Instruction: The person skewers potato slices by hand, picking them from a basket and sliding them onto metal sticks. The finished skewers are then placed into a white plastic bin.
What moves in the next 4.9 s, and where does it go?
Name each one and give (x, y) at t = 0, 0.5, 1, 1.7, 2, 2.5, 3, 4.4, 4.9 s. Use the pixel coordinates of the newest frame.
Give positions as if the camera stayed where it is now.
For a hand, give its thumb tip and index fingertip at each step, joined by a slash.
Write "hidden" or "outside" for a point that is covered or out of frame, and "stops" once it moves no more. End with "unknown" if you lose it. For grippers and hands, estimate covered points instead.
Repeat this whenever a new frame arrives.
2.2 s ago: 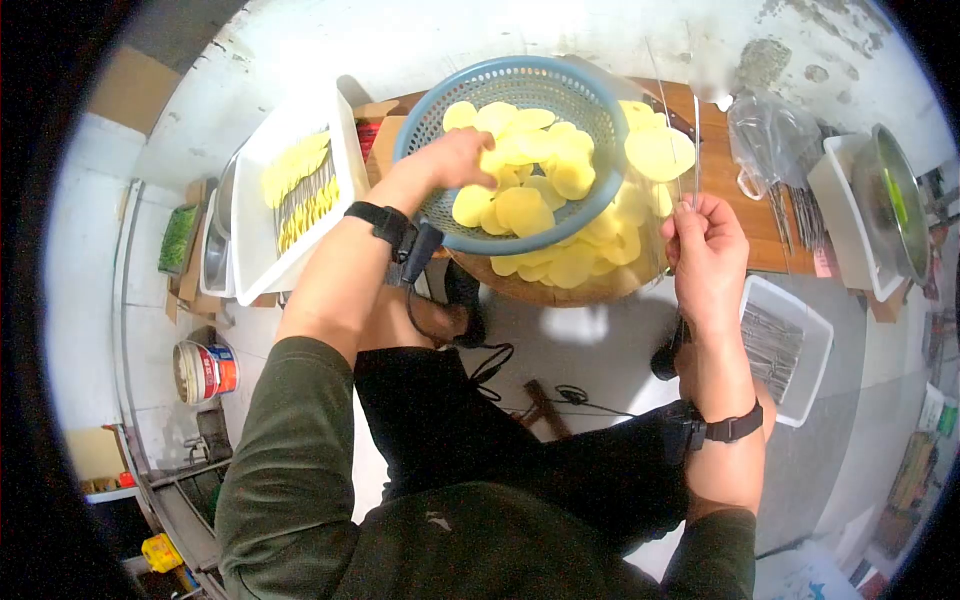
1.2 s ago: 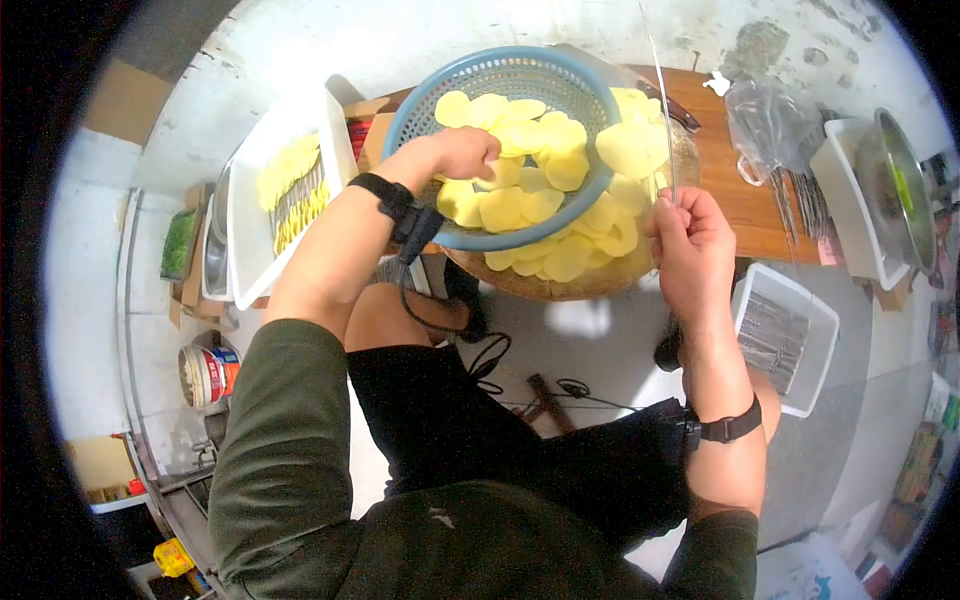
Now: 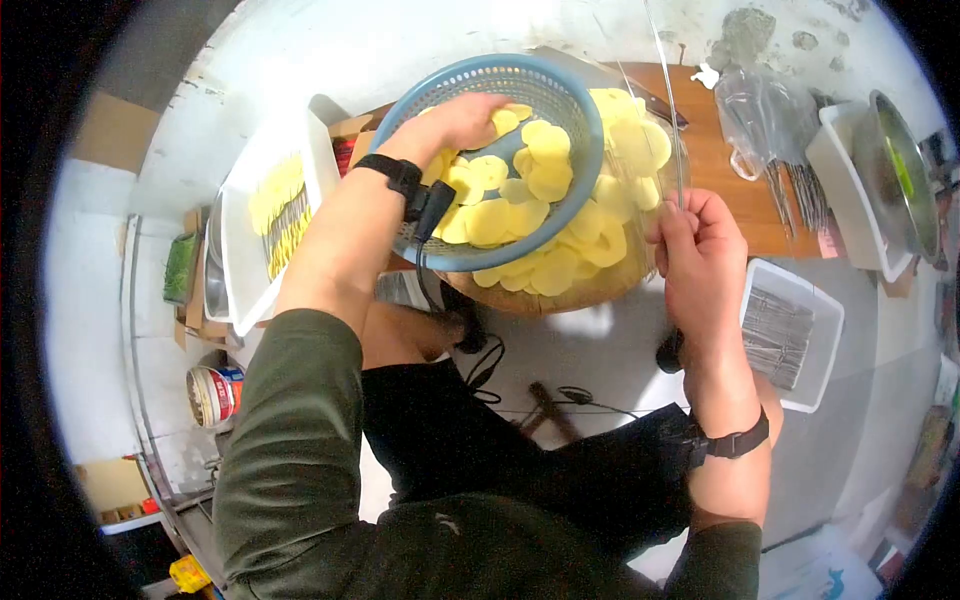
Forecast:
metal skewer with potato slice: (639, 147) (635, 151) (638, 151) (631, 152) (624, 153) (631, 153) (625, 155) stops
metal skewer: (678, 150) (665, 152) (668, 154) (664, 153) (656, 153) stops
small round potato slice: hidden hidden hidden hidden (473, 116) (451, 108) (449, 100) (448, 125) (455, 116)
left hand: (491, 123)/(510, 104) (500, 163)/(487, 144) (502, 146)/(509, 132) (460, 136)/(445, 116) (464, 129)/(458, 116) (451, 107)/(453, 113) (451, 119)/(451, 101) (448, 138)/(448, 127) (457, 188)/(431, 176)
right hand: (667, 202)/(661, 207) (657, 201)/(651, 205) (661, 203)/(654, 207) (658, 205)/(652, 208) (651, 206)/(645, 207) (653, 206)/(647, 207) (650, 209)/(645, 209) stops

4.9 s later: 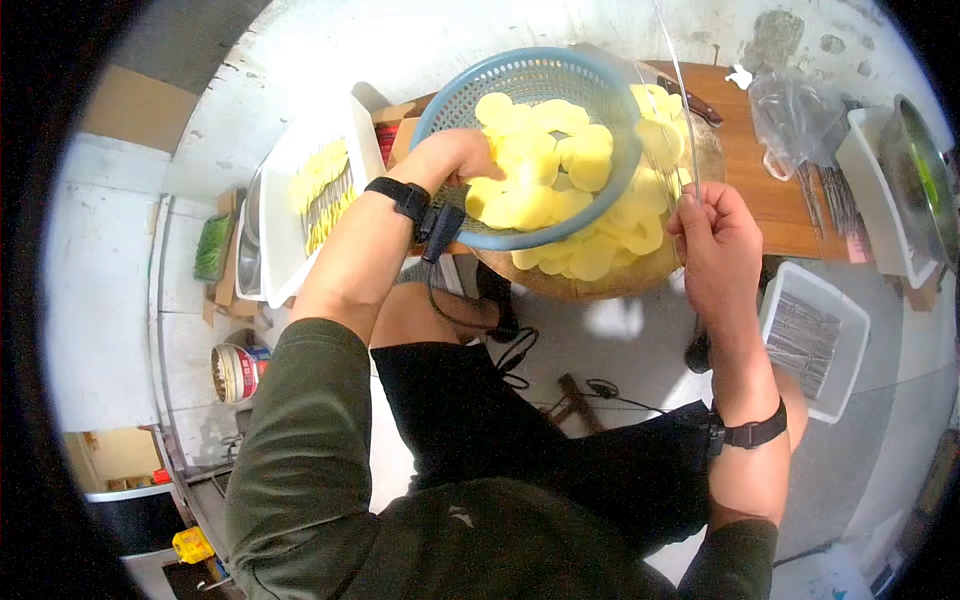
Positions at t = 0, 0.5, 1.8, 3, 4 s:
metal skewer with potato slice: (660, 142) (660, 143) (666, 142) (660, 145) (582, 189)
metal skewer: (691, 142) (691, 146) (697, 146) (690, 147) (599, 162)
large oval potato slice: hidden hidden (493, 141) (492, 146) (495, 121)
left hand: (499, 173)/(474, 161) (502, 193)/(481, 187) (487, 116)/(491, 114) (514, 124)/(492, 133) (505, 121)/(515, 114)
right hand: (685, 194)/(678, 196) (687, 195)/(680, 198) (692, 198)/(686, 198) (687, 199)/(682, 200) (616, 225)/(615, 228)

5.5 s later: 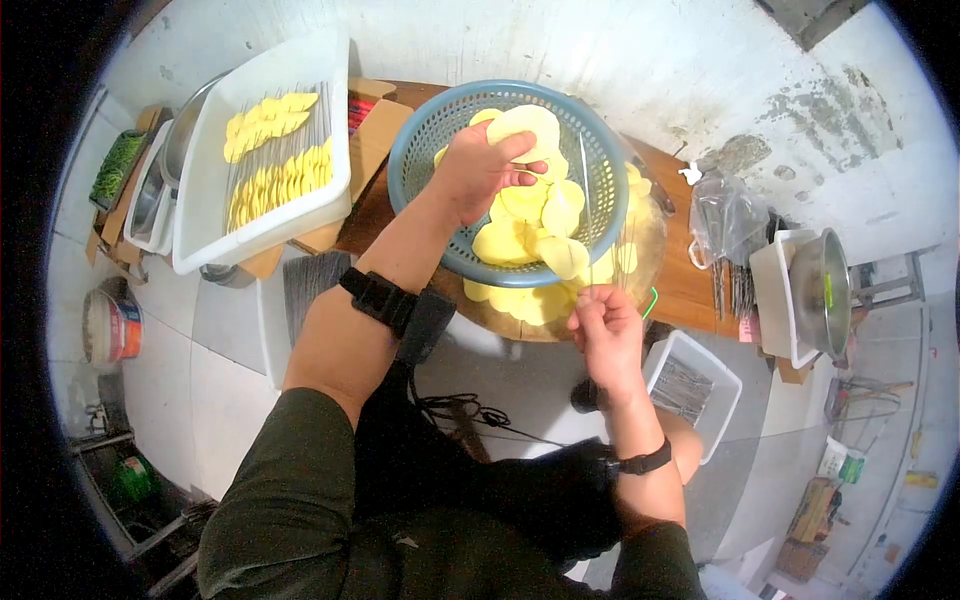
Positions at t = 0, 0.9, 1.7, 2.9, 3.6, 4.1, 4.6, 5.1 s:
metal skewer with potato slice: (564, 256) (562, 259) (561, 254) (573, 231) (580, 217) (571, 209) (544, 175) (518, 158)
metal skewer: (588, 240) (585, 240) (590, 241) (607, 227) (606, 210) (566, 227) (568, 230) (550, 246)
large oval potato slice: (525, 132) (524, 134) (543, 155) (566, 180) (572, 167) (564, 155) (535, 123) (502, 99)
left hand: (532, 133)/(534, 128) (535, 138)/(536, 133) (550, 147)/(549, 142) (574, 187)/(577, 174) (577, 198)/(580, 195) (568, 174)/(576, 173) (539, 143)/(550, 142) (510, 114)/(522, 103)
right hand: (583, 295)/(579, 294) (579, 295)/(576, 296) (575, 291)/(572, 293) (589, 268)/(584, 270) (593, 265)/(584, 262) (574, 276)/(567, 270) (580, 280)/(573, 272) (572, 308)/(566, 301)

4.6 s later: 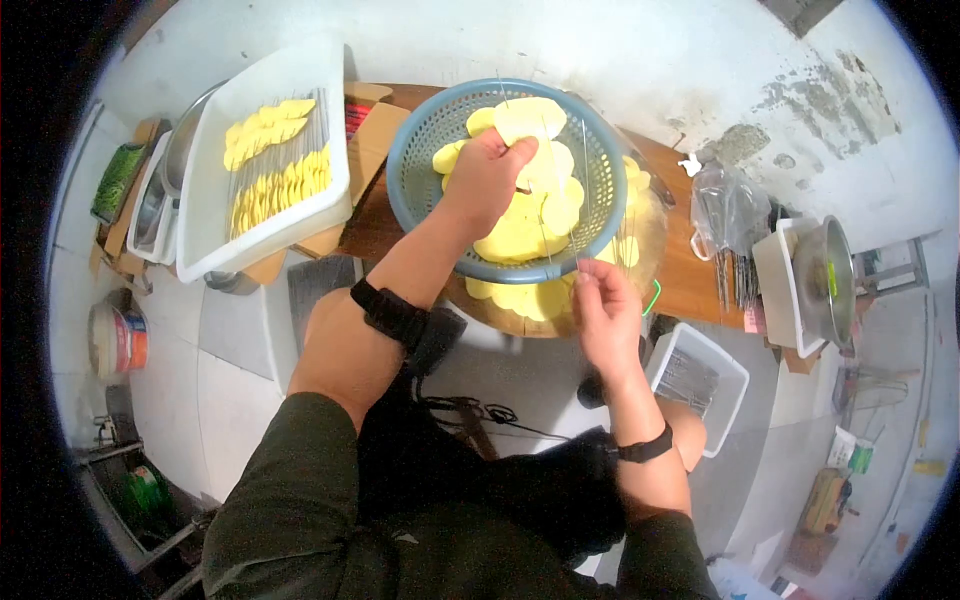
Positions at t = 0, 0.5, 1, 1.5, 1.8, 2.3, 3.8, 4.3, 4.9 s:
metal skewer with potato slice: (540, 171) (513, 155) (516, 150) (519, 152) (529, 162) (523, 159) (535, 168) stops
metal skewer: (567, 225) (550, 242) (551, 243) (553, 240) (551, 234) stops
large oval potato slice: (530, 120) (495, 97) (495, 94) (498, 96) (512, 110) (505, 104) (520, 116) stops
left hand: (534, 139)/(545, 138) (504, 112)/(515, 100) (504, 111)/(514, 97) (509, 115)/(518, 103) (523, 127)/(530, 115) (516, 122)/(526, 109) (531, 133)/(540, 120) (532, 132)/(541, 115) (532, 129)/(545, 111)
right hand: (581, 274)/(573, 267) (573, 303)/(567, 296) (573, 305)/(566, 299) (572, 303)/(568, 297) (570, 297)/(568, 291) (569, 294)/(567, 286) stops

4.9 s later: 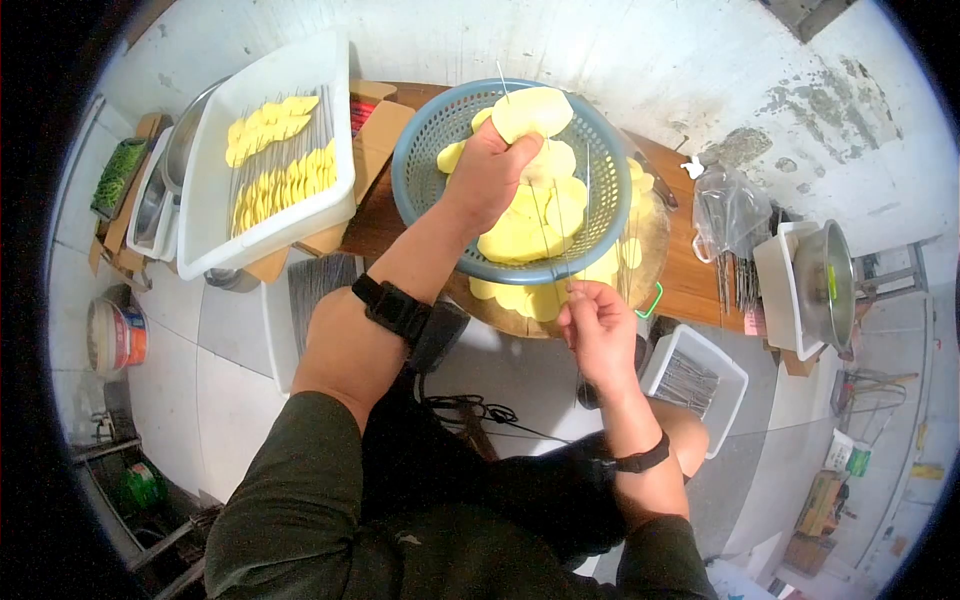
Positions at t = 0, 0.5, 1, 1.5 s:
metal skewer with potato slice: (545, 169) (556, 184) (539, 195) (532, 189)
large oval potato slice: (533, 114) (546, 131) (536, 144) (529, 135)
left hand: (540, 130)/(554, 112) (555, 154)/(571, 137) (516, 119)/(537, 126) (511, 112)/(526, 118)

